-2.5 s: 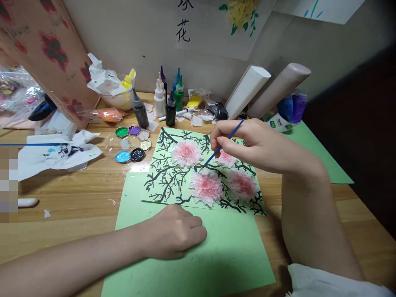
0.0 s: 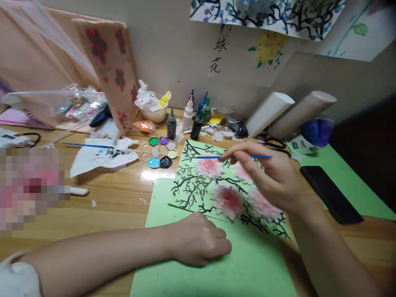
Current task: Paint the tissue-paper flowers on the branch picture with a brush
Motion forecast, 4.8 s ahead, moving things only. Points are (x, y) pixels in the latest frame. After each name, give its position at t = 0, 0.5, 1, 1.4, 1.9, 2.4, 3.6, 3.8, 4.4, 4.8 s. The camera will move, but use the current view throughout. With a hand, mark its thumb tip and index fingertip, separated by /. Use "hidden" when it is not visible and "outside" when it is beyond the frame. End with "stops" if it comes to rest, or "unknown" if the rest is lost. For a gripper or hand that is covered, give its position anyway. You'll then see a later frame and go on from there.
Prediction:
thin blue paintbrush: (229, 157) (265, 159) (261, 159) (261, 159) (260, 157) (250, 161) (258, 158) (255, 159) (256, 157) (259, 156)
left hand: (212, 248)/(211, 253) (216, 239)/(214, 255) stops
right hand: (234, 155)/(223, 160) (261, 141)/(257, 163) (256, 142)/(254, 163) (255, 142)/(252, 163) (255, 140)/(252, 161) (245, 145)/(247, 165) (254, 141)/(252, 160) (253, 142)/(252, 162) (256, 139)/(255, 151) (257, 138)/(253, 152)

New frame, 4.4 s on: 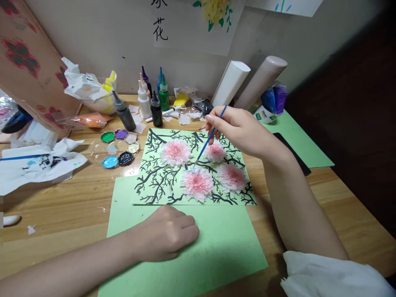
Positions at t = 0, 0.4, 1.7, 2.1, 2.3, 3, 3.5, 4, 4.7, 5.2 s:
thin blue paintbrush: (210, 136) (211, 134) (209, 136) (210, 134) (205, 140) (192, 140) (104, 183) (128, 147) (222, 140) (219, 142)
left hand: (185, 228)/(183, 244) (184, 229)/(182, 243) (185, 230)/(182, 243) (185, 230)/(182, 243) (185, 230)/(182, 243) (184, 236)/(183, 243) (187, 238)/(186, 243) (185, 239)/(183, 241) (183, 229)/(182, 245) (182, 230)/(183, 243)
right hand: (206, 116)/(209, 130) (205, 116)/(207, 131) (205, 117)/(206, 132) (206, 115)/(205, 131) (203, 119)/(204, 133) (198, 128)/(193, 141) (109, 193)/(96, 188) (140, 151)/(122, 153) (233, 117)/(224, 138) (227, 122)/(220, 141)

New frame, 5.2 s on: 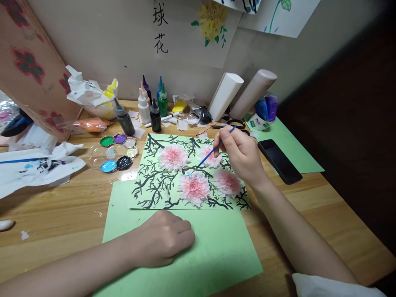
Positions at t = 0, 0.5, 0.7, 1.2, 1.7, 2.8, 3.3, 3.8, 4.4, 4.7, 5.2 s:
thin blue paintbrush: (215, 148) (214, 150) (214, 149) (215, 149) (220, 146) (104, 166) (109, 164) (105, 158) (222, 145) (221, 148) (218, 150)
left hand: (179, 234)/(179, 248) (179, 234)/(179, 248) (179, 234)/(179, 248) (180, 235)/(179, 250) (180, 233)/(179, 249) (184, 245)/(182, 250) (184, 245)/(182, 245) (184, 246)/(181, 245) (179, 238)/(177, 247) (180, 235)/(178, 249) (180, 232)/(178, 246)
right hand: (222, 130)/(215, 147) (221, 131)/(215, 147) (222, 129)/(215, 146) (222, 129)/(216, 145) (226, 125)/(219, 143) (90, 171)/(95, 175) (97, 169)/(98, 174) (107, 154)/(104, 161) (231, 123)/(226, 140) (225, 130)/(222, 148) (219, 136)/(218, 151)

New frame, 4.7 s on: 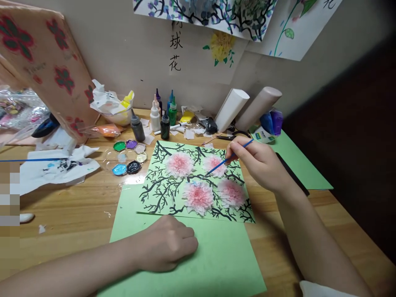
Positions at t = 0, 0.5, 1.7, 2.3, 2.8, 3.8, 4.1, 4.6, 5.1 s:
thin blue paintbrush: (228, 159) (224, 161) (227, 160) (228, 160) (261, 152) (266, 186) (272, 188) (269, 185) (279, 183)
branch picture with pink tissue-paper flowers: (197, 180) (197, 180) (197, 180) (197, 180) (197, 180) (198, 181) (209, 181) (210, 181) (216, 174)
left hand: (183, 242)/(181, 256) (184, 239)/(182, 253) (186, 239)/(182, 256) (185, 240)/(183, 256) (179, 218)/(170, 236) (126, 177)/(142, 185) (151, 179)/(157, 183) (166, 189)/(165, 178) (169, 183)/(167, 170)
right hand: (231, 144)/(228, 159) (226, 148)/(224, 162) (227, 148)/(227, 162) (230, 146)/(229, 161) (287, 132)/(274, 148) (283, 173)/(282, 177) (300, 174)/(298, 178) (287, 173)/(285, 176) (304, 170)/(300, 179)

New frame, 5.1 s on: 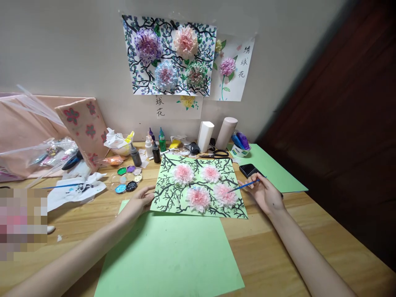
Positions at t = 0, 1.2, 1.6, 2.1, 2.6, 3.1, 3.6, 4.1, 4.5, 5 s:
thin blue paintbrush: (243, 186) (219, 195) (223, 196) (219, 197) (220, 193) (189, 191) (185, 192) (184, 191) (238, 184) (229, 180)
branch picture with pink tissue-paper flowers: (198, 186) (199, 176) stops
clear flower-shaped paint palette: (126, 179) (126, 179) (129, 183) (128, 181) (156, 181) (158, 171) stops
left hand: (158, 194)/(158, 186) (108, 182)/(110, 180) (117, 180)/(110, 184) (120, 176)/(110, 178) (145, 179)/(146, 175) (148, 174)/(149, 169) stops
right hand: (256, 173)/(256, 180) (229, 189)/(223, 195) (236, 187)/(230, 194) (232, 187)/(225, 195) (230, 187)/(220, 193) (192, 195)/(184, 192) (189, 197)/(180, 191) (189, 197)/(180, 191) (240, 185)/(234, 184) (234, 182)/(230, 180)

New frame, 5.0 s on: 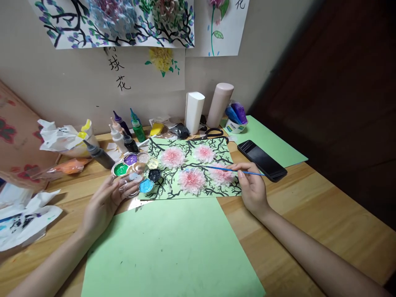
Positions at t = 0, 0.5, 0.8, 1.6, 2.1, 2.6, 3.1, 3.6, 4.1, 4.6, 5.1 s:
thin blue paintbrush: (232, 171) (231, 172) (231, 171) (225, 174) (222, 173) (222, 173) (221, 172) (181, 206) (190, 197) (225, 158) (219, 159)
right hand: (239, 172)/(232, 170) (235, 173)/(229, 171) (235, 172)/(229, 170) (233, 175)/(221, 172) (230, 175)/(219, 173) (228, 175)/(218, 173) (228, 174)/(217, 172) (189, 211)/(174, 205) (199, 201)/(185, 196) (235, 151)/(225, 156) (226, 155)/(217, 160)

